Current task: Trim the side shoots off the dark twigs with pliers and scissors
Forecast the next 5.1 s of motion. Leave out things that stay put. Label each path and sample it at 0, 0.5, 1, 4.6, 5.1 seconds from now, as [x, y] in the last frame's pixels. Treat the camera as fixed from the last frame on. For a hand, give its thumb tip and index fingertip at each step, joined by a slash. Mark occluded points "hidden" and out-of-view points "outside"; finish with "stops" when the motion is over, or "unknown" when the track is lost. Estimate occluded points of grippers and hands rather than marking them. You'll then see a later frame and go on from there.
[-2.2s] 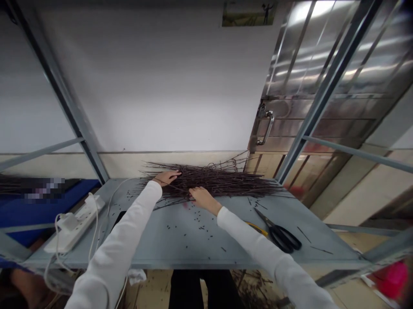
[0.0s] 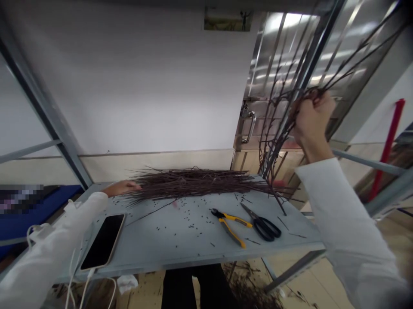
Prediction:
left hand: [142, 188]/[143, 190] [138, 160]/[149, 160] [221, 197]/[229, 183] [186, 174]/[185, 167] [191, 181]/[191, 177]

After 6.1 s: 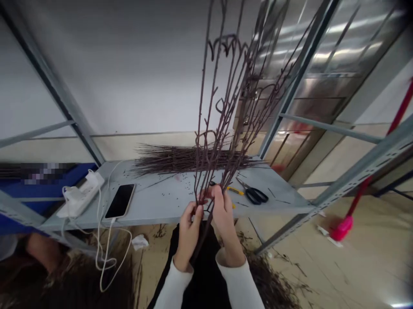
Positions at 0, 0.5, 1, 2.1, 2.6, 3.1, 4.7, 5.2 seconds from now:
dark branched twig bunch: [223, 137] [215, 171] [209, 170] [205, 170] [213, 175] [201, 176] hidden hidden
dark branched twig bunch: hidden [183, 137] [202, 165] [183, 163] [171, 169] [189, 178] [176, 151] [186, 148]
left hand: [201, 205]/[204, 208] [190, 200]/[194, 207] [195, 201]/[196, 201] [199, 195]/[200, 196] [195, 193]/[200, 206] [214, 209]/[216, 224] [194, 158]/[202, 171] [190, 137]/[191, 137]
right hand: [215, 185]/[211, 197] [201, 205]/[197, 201] [203, 205]/[198, 205] [212, 210]/[208, 213] [216, 209]/[214, 219] [215, 206]/[220, 209] unknown

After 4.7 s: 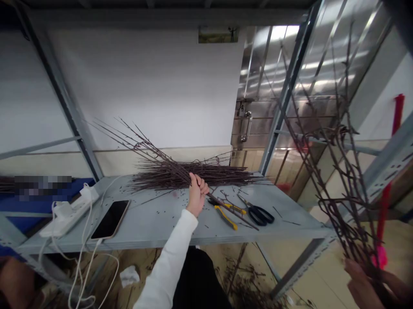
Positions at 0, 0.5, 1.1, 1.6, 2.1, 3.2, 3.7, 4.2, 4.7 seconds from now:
dark branched twig bunch: hidden hidden [265, 186] [224, 187] [212, 187] [202, 197] [193, 193] [199, 197] [218, 208]
dark branched twig bunch: [173, 165] [185, 163] [183, 168] hidden hidden hidden hidden hidden hidden
left hand: [191, 172]/[198, 185] [189, 153]/[191, 153] [195, 163]/[197, 163] [202, 234]/[212, 245] [199, 239]/[205, 253] [181, 254]/[184, 275] [182, 242]/[183, 241] [180, 250]/[179, 249] [189, 256]/[180, 239]

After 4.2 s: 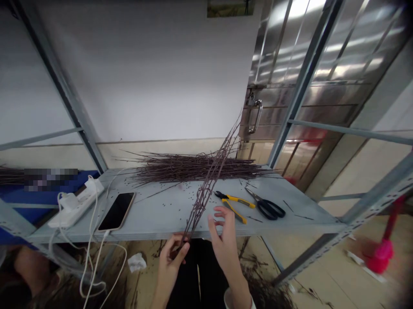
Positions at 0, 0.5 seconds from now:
dark branched twig bunch: [206, 189] [228, 201]
left hand: [188, 242]/[187, 241] [198, 249]/[188, 232]
right hand: [211, 216]/[214, 211] [218, 213]/[221, 206]

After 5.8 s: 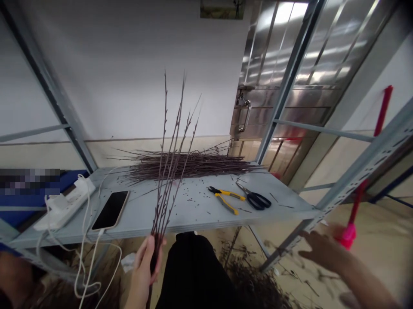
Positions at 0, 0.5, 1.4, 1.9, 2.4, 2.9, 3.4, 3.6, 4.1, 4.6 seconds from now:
dark branched twig bunch: [166, 189] [205, 188] [217, 197] [213, 193] [208, 195] [202, 198] [207, 200] [203, 199] [198, 206] [201, 215]
left hand: [155, 236]/[164, 241] [174, 210]/[203, 216] [194, 232]/[193, 236] [178, 225]/[176, 224] [180, 224]/[180, 228] [183, 223]/[181, 230] [190, 233]/[188, 238] [189, 230]/[186, 237] [180, 224]/[177, 232] [178, 224]/[176, 233]
right hand: [287, 246]/[287, 240] [196, 211]/[188, 205] [210, 208]/[201, 209] [188, 219]/[181, 219] [195, 211]/[192, 214] [195, 212]/[194, 214] [198, 211]/[198, 213] [197, 212]/[195, 212] [200, 211]/[200, 211] [197, 212]/[199, 214]

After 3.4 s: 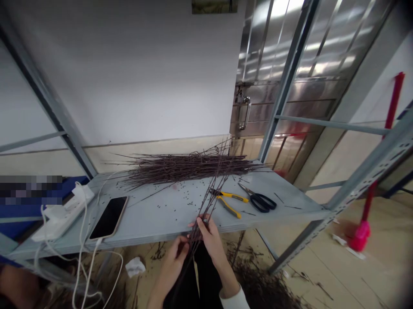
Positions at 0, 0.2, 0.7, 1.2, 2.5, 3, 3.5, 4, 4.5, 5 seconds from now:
dark branched twig bunch: [206, 204] [203, 204] [197, 213] [200, 221] [199, 209] [204, 207] [203, 209] [201, 207] [196, 212] [197, 211]
left hand: [190, 241]/[188, 246] [189, 238]/[186, 245] [178, 233]/[176, 241] [176, 232]/[175, 241] [174, 260]/[174, 265] [193, 241]/[186, 243] [194, 234]/[192, 230] [188, 230]/[185, 235] [187, 228]/[183, 232] [186, 227]/[182, 226]
right hand: [197, 217]/[198, 219] [197, 218]/[195, 218] [199, 218]/[200, 217] [196, 219]/[199, 221] [190, 221]/[190, 223] [202, 217]/[194, 216] [199, 221]/[197, 212] [198, 219]/[200, 222] [203, 216]/[198, 216] [203, 216]/[203, 216]

